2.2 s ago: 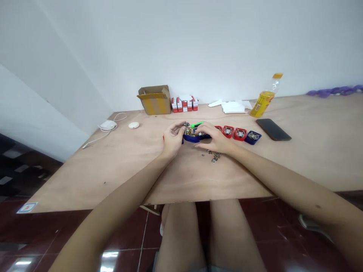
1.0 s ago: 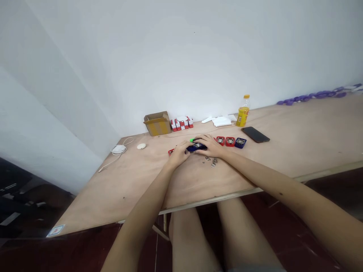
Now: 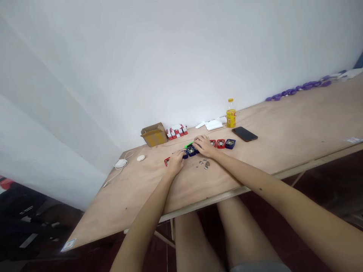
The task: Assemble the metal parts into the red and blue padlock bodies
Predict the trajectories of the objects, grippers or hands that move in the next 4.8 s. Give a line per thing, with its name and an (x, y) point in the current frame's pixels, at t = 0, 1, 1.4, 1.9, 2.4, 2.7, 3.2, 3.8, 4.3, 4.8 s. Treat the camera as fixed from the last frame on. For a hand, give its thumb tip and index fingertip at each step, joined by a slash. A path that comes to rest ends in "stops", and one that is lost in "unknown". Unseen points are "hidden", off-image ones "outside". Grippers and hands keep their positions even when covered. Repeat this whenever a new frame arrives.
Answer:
blue padlock body with metal mechanism: hidden (175, 157) (175, 157) (185, 153) (186, 154) (191, 154) (190, 162) (186, 159) (187, 159) (190, 161)
left hand: (181, 158)/(187, 156) (180, 161)/(177, 155) (182, 160)/(177, 153) (189, 157)/(185, 146) (192, 157)/(188, 149) (196, 159)/(191, 147) (188, 151)/(188, 154) (184, 150)/(184, 154) (184, 151)/(184, 154) (188, 152)/(188, 155)
right hand: (193, 144)/(193, 146) (199, 144)/(202, 149) (200, 143)/(202, 147) (189, 157)/(189, 150) (190, 153)/(187, 152) (193, 145)/(194, 148) (190, 151)/(191, 154) (198, 162)/(201, 161) (198, 161)/(198, 160) (192, 152)/(191, 153)

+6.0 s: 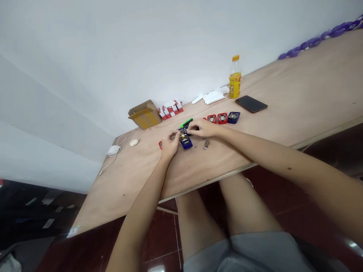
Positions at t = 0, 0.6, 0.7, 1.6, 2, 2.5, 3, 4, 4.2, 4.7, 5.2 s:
blue padlock body with metal mechanism: (185, 140) (182, 139) (182, 139) (183, 139) (187, 144) (188, 145) (188, 145) (191, 142) (193, 127) (196, 123) (194, 128)
left hand: (183, 131)/(181, 134) (179, 130)/(178, 133) (179, 130)/(178, 133) (181, 130)/(179, 134) (186, 133)/(184, 136) (187, 134)/(186, 136) (187, 134)/(185, 136) (186, 132)/(185, 131) (186, 131)/(183, 131) (203, 146)/(208, 148) (182, 132)/(184, 130)
right hand: (188, 133)/(190, 135) (207, 145)/(214, 138) (206, 144)/(212, 139) (203, 138)/(202, 138) (188, 134)/(187, 132) (189, 135)/(187, 134) (190, 135)/(187, 133) (185, 133)/(185, 130) (190, 118)/(191, 116) (193, 114)/(196, 112) (190, 120)/(192, 118)

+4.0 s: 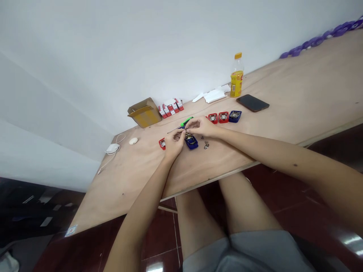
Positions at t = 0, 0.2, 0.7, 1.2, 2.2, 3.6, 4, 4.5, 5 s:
blue padlock body with metal mechanism: (191, 141) (193, 126) (197, 122) (194, 127) (194, 139) (190, 138) (189, 138) (188, 138) (186, 136)
left hand: (187, 130)/(186, 129) (186, 130)/(184, 129) (204, 145)/(208, 147) (183, 130)/(184, 129) (188, 131)/(187, 130) (187, 130)/(186, 129) (186, 128)/(186, 127) stops
right hand: (186, 132)/(185, 129) (191, 117)/(192, 115) (195, 112)/(197, 110) (191, 118)/(193, 116) (189, 131)/(187, 125) (187, 128)/(187, 127) (187, 127)/(187, 125) (187, 128)/(189, 127) (196, 132)/(199, 134)

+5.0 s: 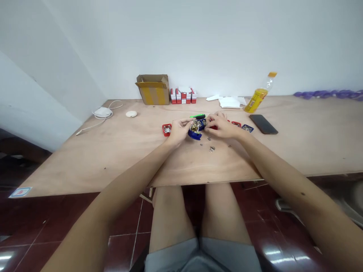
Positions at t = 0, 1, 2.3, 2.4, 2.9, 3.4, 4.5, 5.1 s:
right hand: (206, 130)/(206, 134) (209, 133)/(207, 134) (202, 130)/(201, 130) (202, 130)/(199, 129) (203, 128)/(199, 125) (204, 126)/(200, 124) (204, 125)/(201, 123) (204, 127)/(203, 128)

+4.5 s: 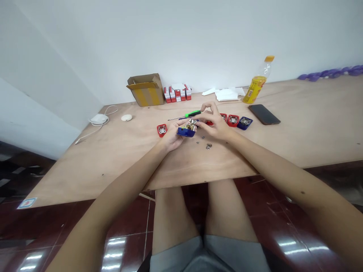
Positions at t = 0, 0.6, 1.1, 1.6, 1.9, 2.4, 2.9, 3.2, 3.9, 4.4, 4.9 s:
blue padlock body with metal mechanism: (187, 129) (189, 128) (188, 128) (190, 131) (191, 132) (193, 136) (193, 138) (192, 138) (192, 137) (190, 133) (189, 132)
right hand: (197, 123)/(195, 121) (198, 124)/(197, 126) (204, 137)/(203, 137) (203, 129)/(201, 130) (201, 127)/(197, 126) (197, 128)/(193, 127) (195, 129)/(193, 129) (195, 129)/(192, 129) (196, 129)/(191, 128) (197, 127)/(188, 119) (197, 126)/(190, 123)

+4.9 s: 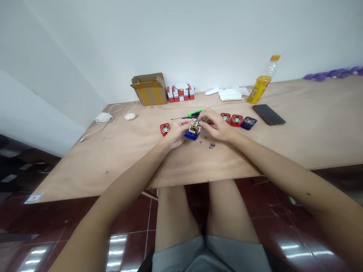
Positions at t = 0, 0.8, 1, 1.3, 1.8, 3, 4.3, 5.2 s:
blue padlock body with metal mechanism: (193, 131) (193, 134) (194, 134) (194, 134) (194, 134) (202, 131) (201, 130) (192, 125)
left hand: (197, 123)/(197, 122) (198, 124)/(196, 124) (198, 124)/(196, 124) (198, 125)/(196, 124) (198, 125)/(196, 124) (201, 126)/(198, 124) (202, 126)/(200, 124) (188, 117)/(185, 112)
right hand: (201, 125)/(194, 122) (202, 125)/(193, 121) (202, 125)/(192, 122) (202, 125)/(193, 123) (201, 126)/(193, 124) (200, 123)/(201, 124) (200, 124)/(201, 126) (197, 136)/(197, 121)

